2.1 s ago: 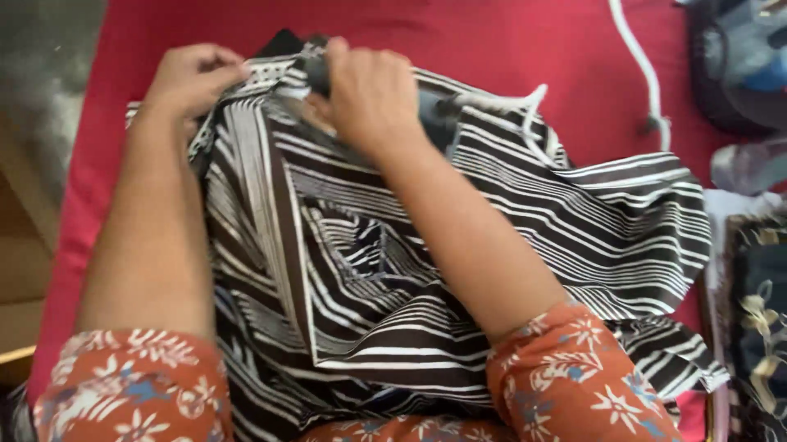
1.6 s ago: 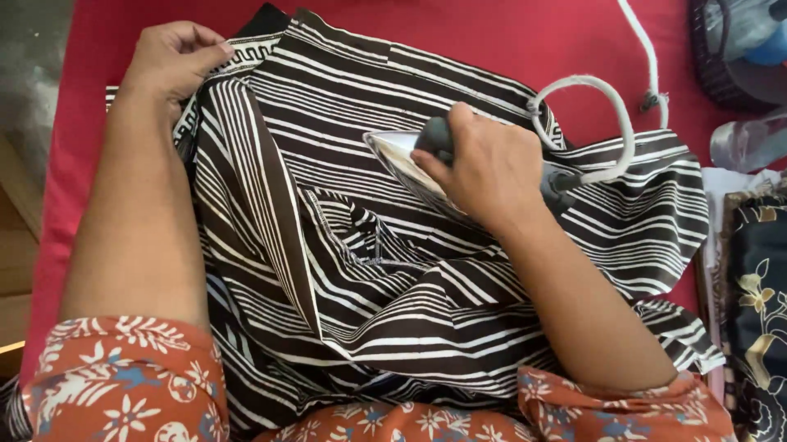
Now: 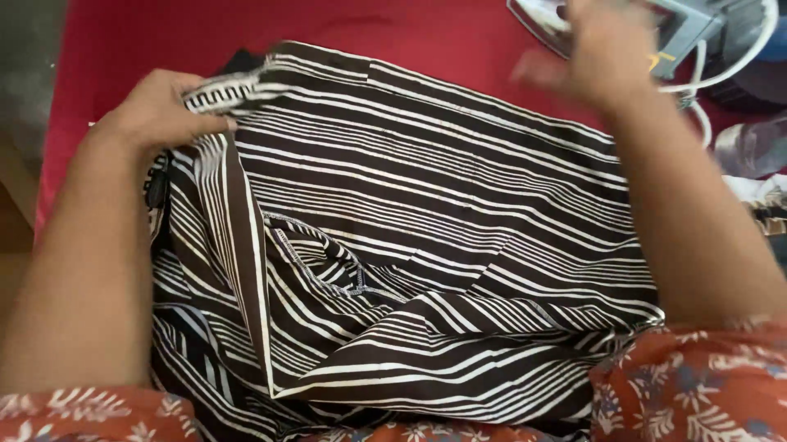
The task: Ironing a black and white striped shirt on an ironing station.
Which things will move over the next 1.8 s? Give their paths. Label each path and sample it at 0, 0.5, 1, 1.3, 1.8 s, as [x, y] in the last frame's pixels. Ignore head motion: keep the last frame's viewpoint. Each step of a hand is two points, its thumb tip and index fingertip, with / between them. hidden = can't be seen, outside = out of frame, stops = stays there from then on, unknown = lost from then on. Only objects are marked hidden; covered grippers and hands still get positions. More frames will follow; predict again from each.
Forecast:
black and white striped shirt: [393, 239] [353, 213] [367, 212] [367, 248] [361, 274]
left hand: [231, 124]/[225, 105] outside [79, 87]/outside [152, 277]/[118, 293] [72, 305]/[79, 317]
right hand: [531, 68]/[565, 13] [562, 87]/[554, 40] unknown

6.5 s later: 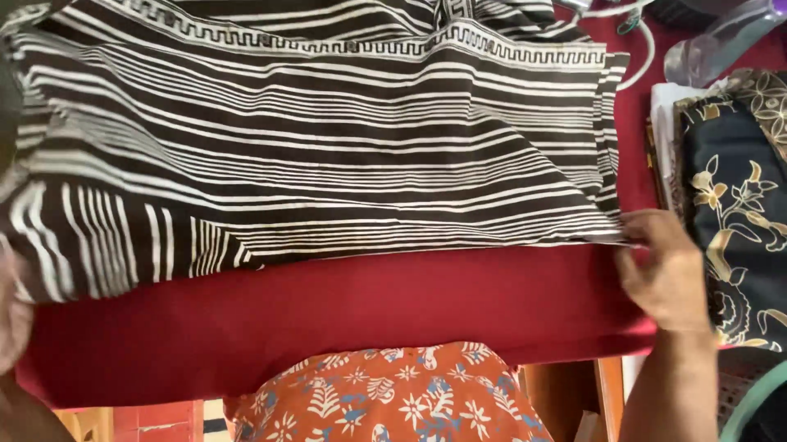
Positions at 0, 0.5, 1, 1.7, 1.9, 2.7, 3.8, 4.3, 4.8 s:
black and white striped shirt: [332, 147] [339, 153] [344, 154] [320, 135] [322, 119] [346, 160] [364, 128] [398, 124] [400, 121]
right hand: [634, 248]/[633, 229] [645, 242]/[637, 237] [569, 120]/[572, 89] unknown

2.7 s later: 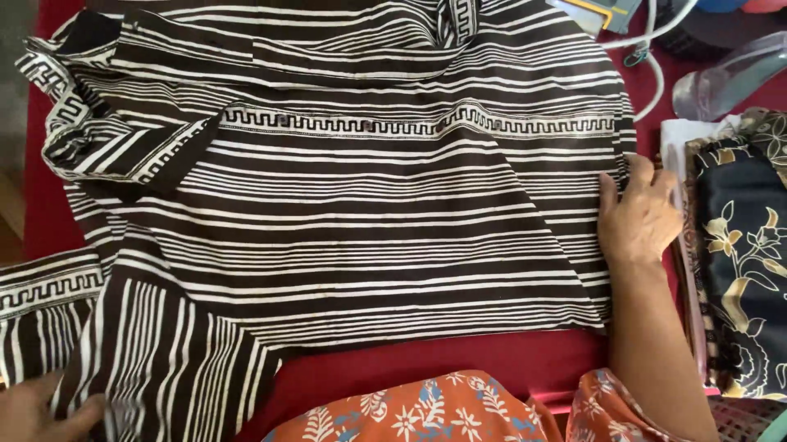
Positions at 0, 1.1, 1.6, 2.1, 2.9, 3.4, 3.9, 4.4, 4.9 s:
black and white striped shirt: [344, 184] [359, 178] [394, 175] [396, 171] [417, 170] [406, 163] stops
left hand: [61, 386]/[36, 365] [337, 93]/[340, 87] [343, 114]/[318, 114] [480, 129]/[508, 123] [468, 109]/[482, 114] [512, 126]/[510, 122] [514, 126]/[501, 120] [514, 137]/[521, 129] [512, 131]/[514, 130]
right hand: [603, 179]/[640, 160] [595, 13]/[597, 26] [642, 154]/[641, 144] [516, 188]/[535, 146] [624, 155]/[619, 148] [616, 164]/[619, 142] [613, 160]/[618, 137] [601, 160]/[620, 149] [607, 157]/[625, 147]

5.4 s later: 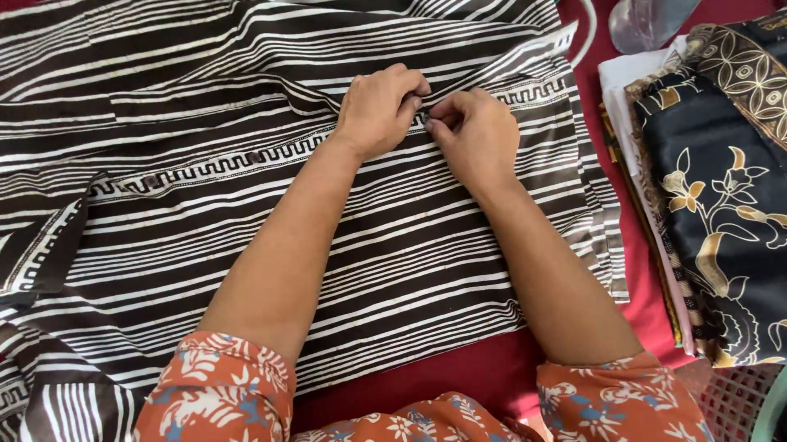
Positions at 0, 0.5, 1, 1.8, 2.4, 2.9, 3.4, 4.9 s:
left hand: [416, 99]/[421, 95] [419, 106]/[418, 102] [417, 101]/[421, 100] [420, 98]/[416, 98] [420, 113]/[423, 106] [418, 110]/[420, 105] [424, 120]/[422, 108] [426, 116]/[417, 112]
right hand: [432, 124]/[438, 117] [435, 120]/[442, 117] [433, 121]/[442, 116] [430, 117]/[431, 98] [436, 113]/[444, 105] [430, 121]/[447, 109] [433, 116]/[459, 109] [438, 113]/[449, 107]

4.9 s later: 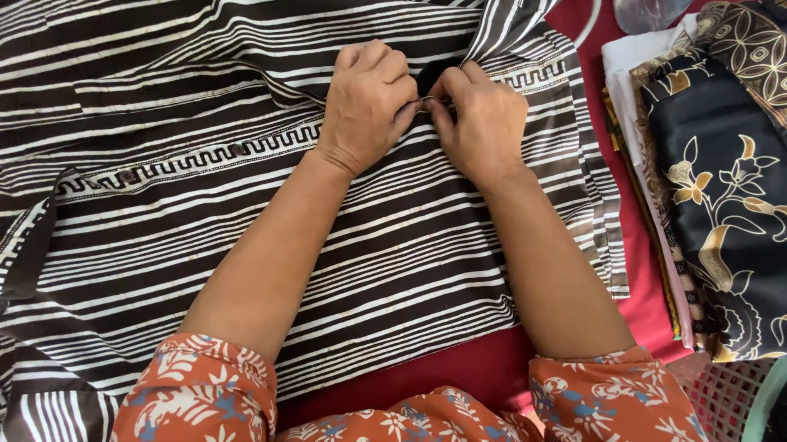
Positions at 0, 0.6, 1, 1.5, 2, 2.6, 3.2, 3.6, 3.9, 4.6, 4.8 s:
black and white striped shirt: [295, 184] [293, 183] [298, 183] [288, 189] [277, 192] stops
left hand: [419, 107]/[409, 103] [419, 102]/[410, 97] [414, 99]/[416, 94] [298, 111]/[294, 99] [289, 131]/[262, 131] [322, 110]/[314, 117] [328, 124]/[317, 128] [328, 126]/[324, 124] [337, 121]/[328, 122] stops
right hand: [431, 104]/[442, 98] [433, 108]/[441, 101] [509, 91]/[524, 83] [577, 92]/[567, 95] [355, 129]/[355, 109] [350, 112]/[354, 101] [362, 97]/[344, 100] [335, 112]/[339, 106] [342, 113]/[342, 107] [342, 114]/[349, 107] [342, 115]/[351, 110]

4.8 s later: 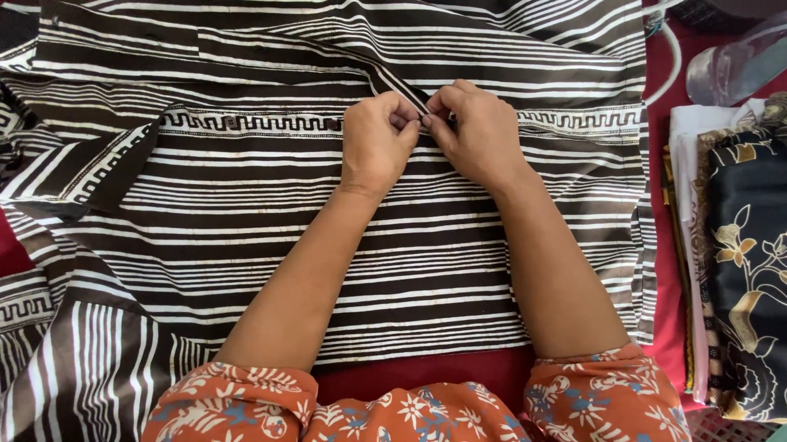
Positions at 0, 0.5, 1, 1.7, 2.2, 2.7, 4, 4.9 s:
black and white striped shirt: [344, 172] [345, 170] [344, 173] [345, 171] [347, 171] [346, 170] [307, 183] [307, 189]
left hand: [416, 122]/[414, 118] [413, 119]/[412, 120] [412, 123]/[400, 128] [408, 121]/[395, 124] [408, 124]/[397, 126] [344, 109]/[334, 91] [284, 99]/[264, 89] [329, 123]/[320, 123]
right hand: [426, 118]/[436, 115] [426, 122]/[429, 118] [420, 133]/[424, 125] [419, 131]/[426, 123] [427, 122]/[435, 120] [410, 126]/[415, 116] [325, 85]/[334, 71] [335, 120]/[340, 108]

